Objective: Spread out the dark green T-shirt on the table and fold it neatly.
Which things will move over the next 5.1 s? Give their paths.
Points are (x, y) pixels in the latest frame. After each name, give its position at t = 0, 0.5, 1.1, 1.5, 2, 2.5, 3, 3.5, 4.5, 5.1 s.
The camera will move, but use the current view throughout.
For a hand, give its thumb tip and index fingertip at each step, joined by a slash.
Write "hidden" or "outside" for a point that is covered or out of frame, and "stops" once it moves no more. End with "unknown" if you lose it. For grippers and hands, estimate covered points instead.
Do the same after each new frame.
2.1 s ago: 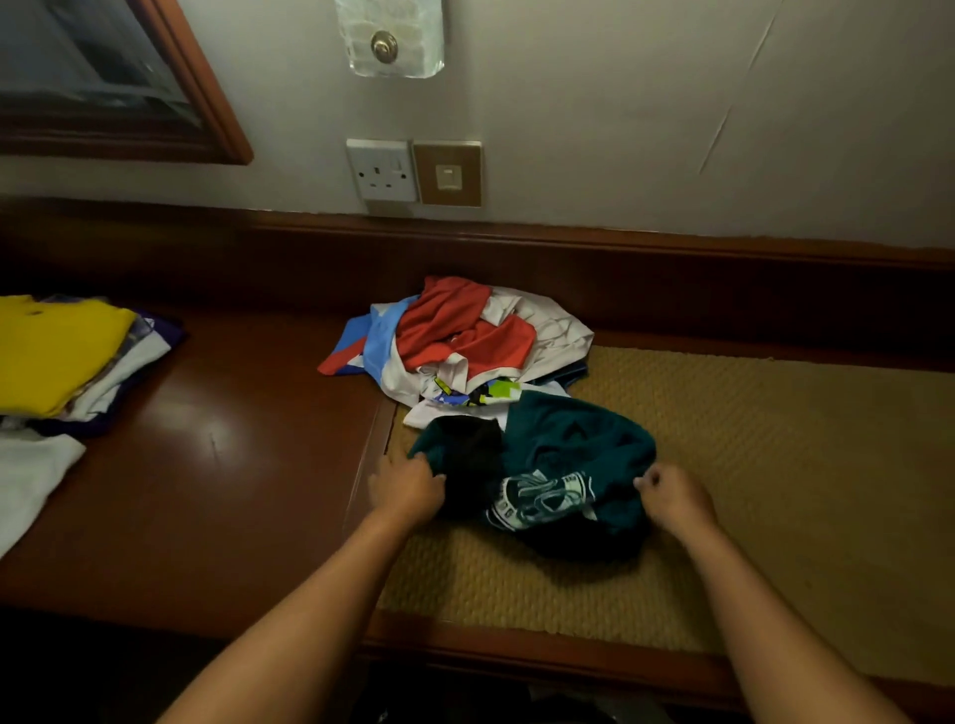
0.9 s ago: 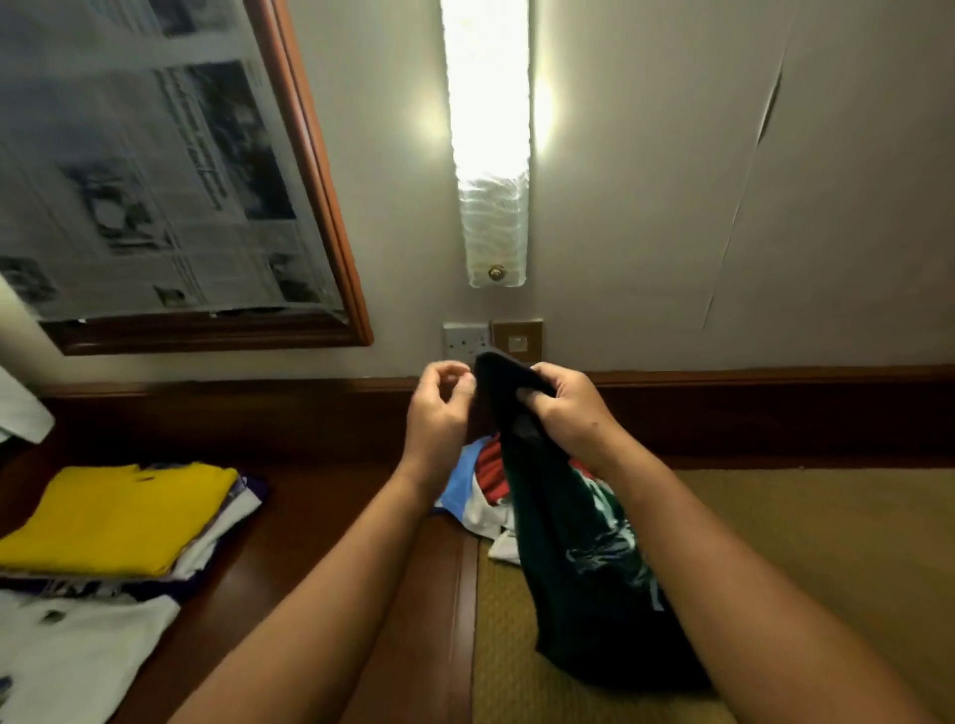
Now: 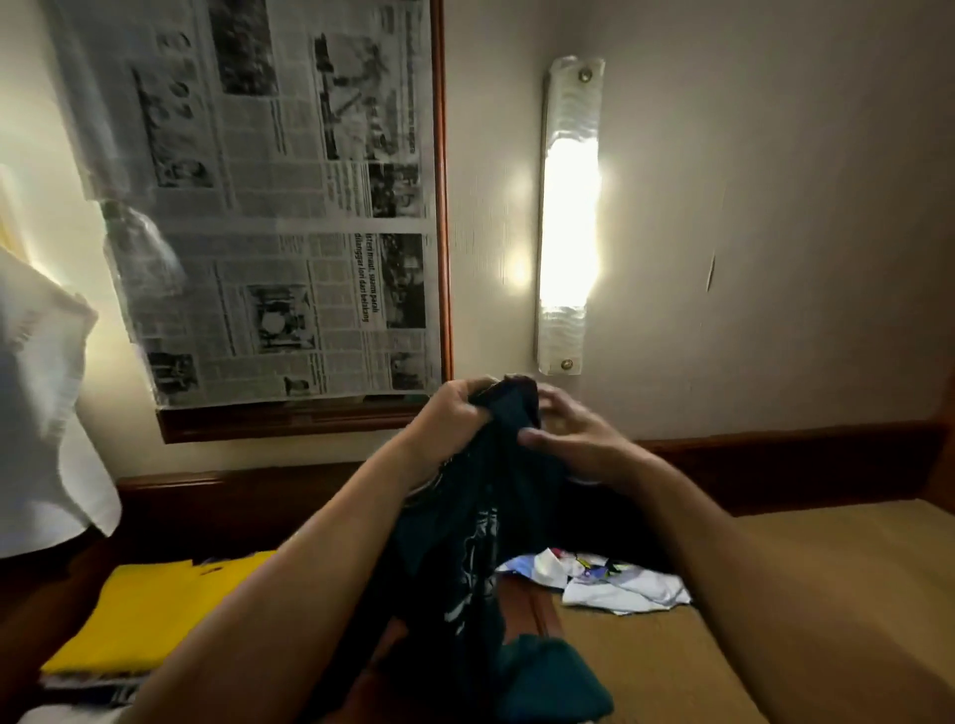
dark green T-shirt with black sleeves: (470, 560) (488, 656) (361, 696) outside outside outside outside outside outside outside
left hand: (500, 415)/(516, 407) (369, 592)/(362, 613) (207, 481)/(202, 508) (225, 423)/(242, 430) (258, 493)/(270, 452) (215, 608)/(231, 604) (182, 559)/(181, 583) (181, 619)/(160, 659) outside (251, 606)/(250, 619)
right hand: (521, 441)/(521, 405) (550, 434)/(523, 414) (556, 443)/(545, 454) (424, 520)/(404, 508) (321, 440)/(299, 432) (541, 567)/(517, 546) (514, 534)/(520, 548) (554, 582)/(545, 576) (575, 676)/(555, 665) (535, 576)/(531, 581)

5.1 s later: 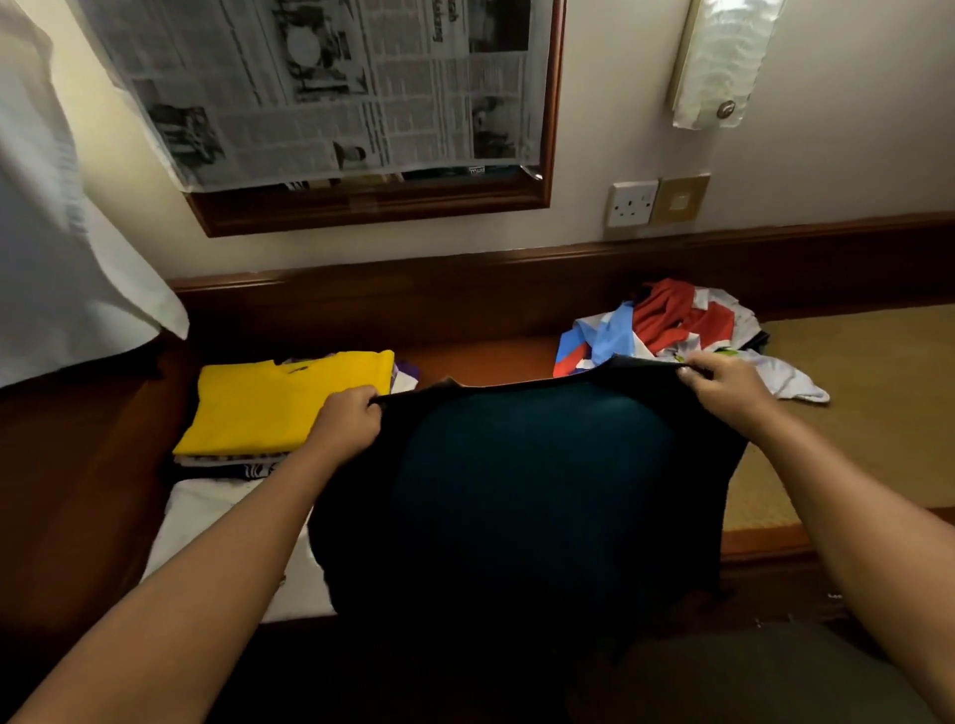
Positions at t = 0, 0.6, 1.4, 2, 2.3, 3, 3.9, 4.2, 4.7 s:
dark green T-shirt with black sleeves: (530, 515) (517, 449) (526, 458) (522, 464) (529, 472) (541, 457) (550, 446) (581, 427) (564, 447)
left hand: (370, 404)/(372, 415) (404, 333)/(389, 345) (496, 464)/(479, 437) (536, 561)/(524, 519) (530, 564)/(520, 525) (590, 406)/(576, 386) (588, 361)/(585, 355) (585, 330)/(588, 326) (576, 383)/(569, 371)
right hand: (682, 375)/(678, 380) (625, 330)/(629, 335) (611, 466)/(599, 437) (663, 522)/(658, 521) (718, 525)/(718, 521) (667, 423)/(665, 423) (643, 399)/(649, 399) (673, 371)/(673, 360) (689, 393)/(710, 383)

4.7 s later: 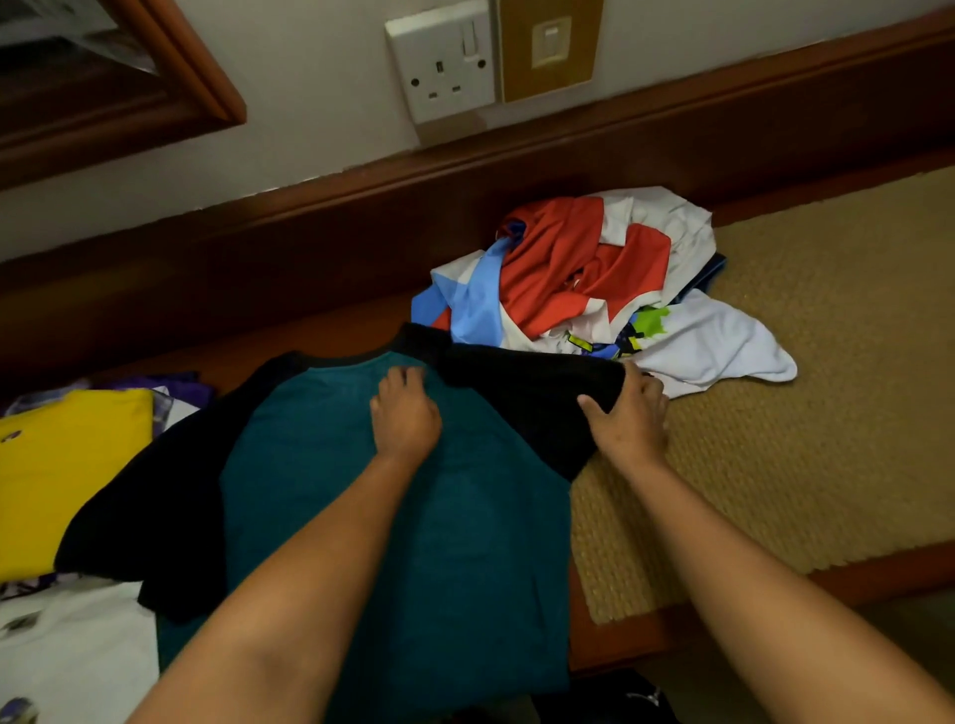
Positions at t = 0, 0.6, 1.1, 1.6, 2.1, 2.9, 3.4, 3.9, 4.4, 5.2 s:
dark green T-shirt with black sleeves: (395, 522) (407, 516) (409, 509) (404, 513) (397, 519) (358, 583) (377, 592) (381, 574) (363, 573) (257, 563)
left hand: (422, 399)/(416, 372) (412, 360)/(408, 316) (414, 298)/(405, 296) (410, 330)/(399, 308) (419, 402)/(403, 368) (399, 723)/(386, 659) (388, 717)/(378, 658) (389, 713)/(381, 657) (189, 654)/(179, 623) outside
right hand: (587, 398)/(623, 370) (608, 341)/(623, 296) (646, 287)/(642, 289) (628, 300)/(649, 294) (643, 327)/(657, 310) (555, 673)/(554, 674) (641, 670)/(648, 645) (574, 669)/(582, 645) (318, 597)/(319, 585) (176, 399)/(168, 400)

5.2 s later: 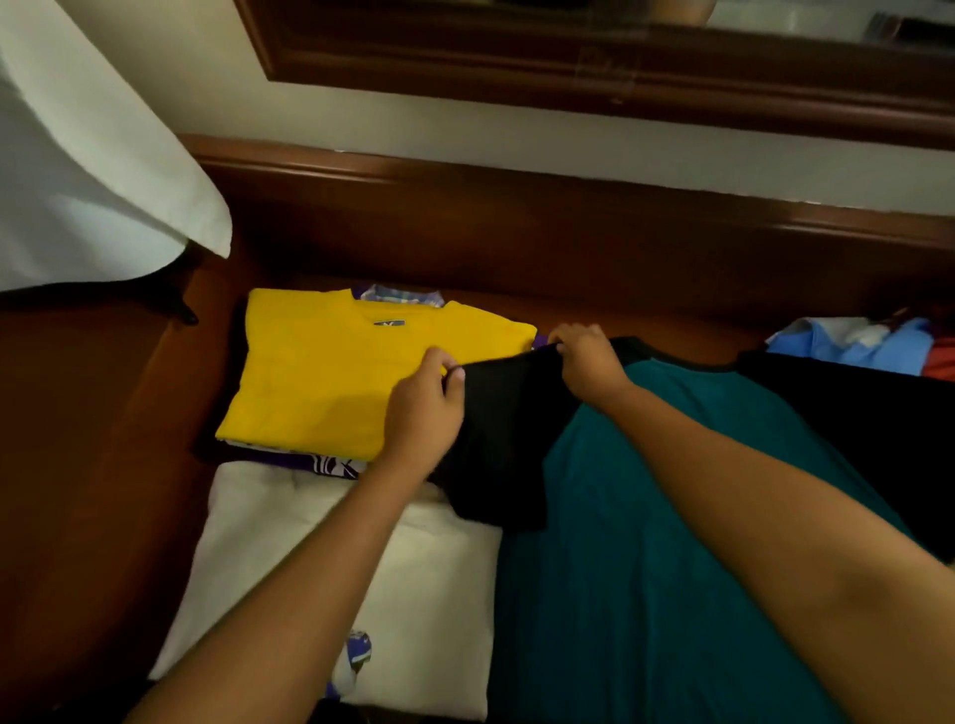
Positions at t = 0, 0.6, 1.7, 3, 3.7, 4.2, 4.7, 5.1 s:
dark green T-shirt with black sleeves: (686, 545) (701, 554) (734, 604) (758, 629) (766, 649) (690, 572) (668, 556) (725, 588)
left hand: (456, 368)/(451, 371) (464, 404)/(453, 373) outside/(481, 720) outside/(542, 686) (492, 613)/(472, 587) (421, 445)/(413, 488) (418, 458)/(415, 492) (586, 482)/(572, 478)
right hand: (572, 349)/(554, 346) (589, 416)/(598, 386) outside outside/(837, 722) (636, 591)/(641, 544) (438, 352)/(446, 337) (438, 335)/(430, 333) (548, 326)/(561, 332)

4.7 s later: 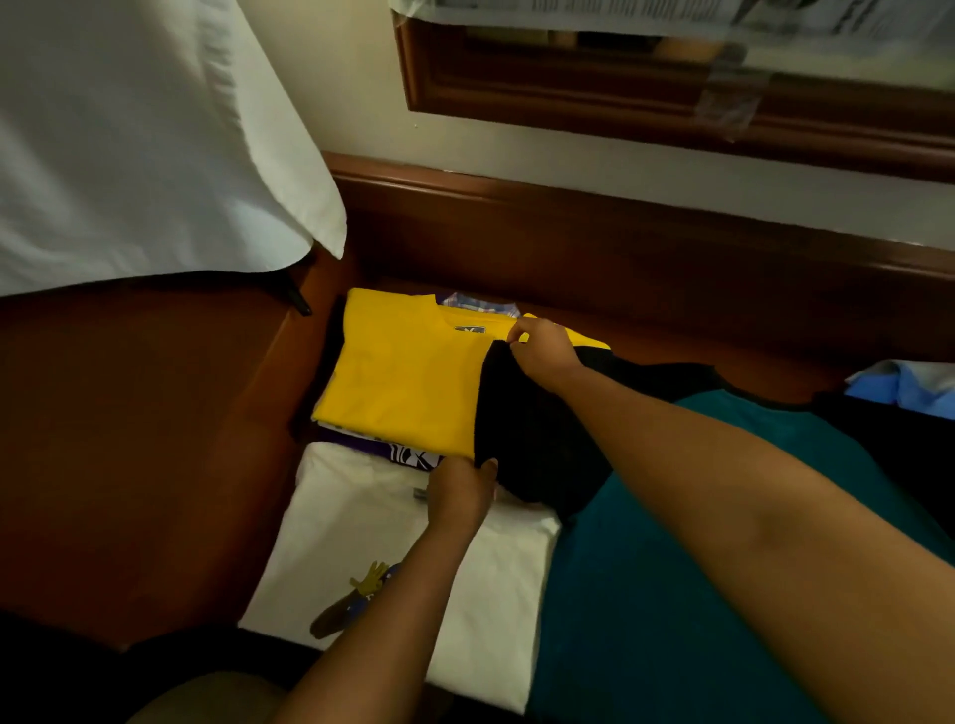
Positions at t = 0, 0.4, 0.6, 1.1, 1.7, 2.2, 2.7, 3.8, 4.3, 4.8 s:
dark green T-shirt with black sleeves: (739, 582) (791, 614) (825, 619) (765, 588) (769, 592) (769, 593) (764, 586) (797, 596) (820, 611) (803, 609)
left hand: (493, 457)/(488, 489) (664, 496)/(649, 491) (751, 547)/(730, 526) (660, 405)/(678, 380) (653, 378)/(648, 366) (641, 383)/(640, 373) (639, 383)/(642, 370) (634, 548)/(632, 517) outside/(556, 708) outside/(522, 712)
right hand: (518, 344)/(510, 342) (635, 344)/(647, 350) (757, 379)/(757, 377) (740, 482)/(771, 497) (787, 474)/(783, 465) (790, 512)/(784, 483) (768, 449)/(788, 446) (723, 543)/(728, 516) (610, 612)/(615, 647) (612, 629)/(609, 613)

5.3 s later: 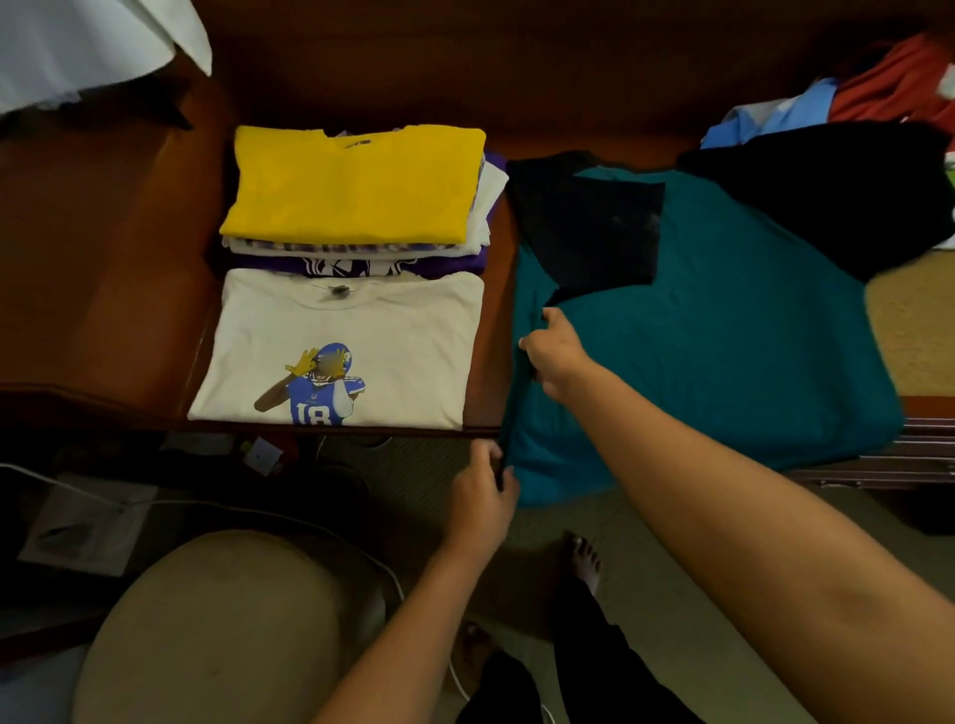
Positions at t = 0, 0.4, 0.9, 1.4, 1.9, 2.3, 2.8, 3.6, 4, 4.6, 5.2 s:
dark green T-shirt with black sleeves: (694, 321) (705, 318) (699, 317) (700, 328) (700, 316) (700, 316) (680, 323) (689, 305) (693, 293) (702, 295) (751, 287)
left hand: (512, 466)/(502, 454) (608, 530)/(594, 478) (537, 465)/(502, 440) (541, 476)/(536, 472) (544, 437)/(548, 434) (551, 268)/(554, 267) (536, 200)/(543, 169) (524, 161)/(523, 153) (549, 178)/(546, 163) (591, 257)/(578, 231) (796, 196)/(780, 174)
right hand: (528, 341)/(540, 309) (613, 391)/(612, 366) (585, 469)/(601, 447) (605, 485)/(606, 479) (636, 411)/(628, 405) (657, 263)/(649, 259) (654, 211)/(661, 214) (672, 192)/(676, 171) (673, 199)/(688, 175) (674, 261)/(687, 245) (897, 244)/(906, 238)

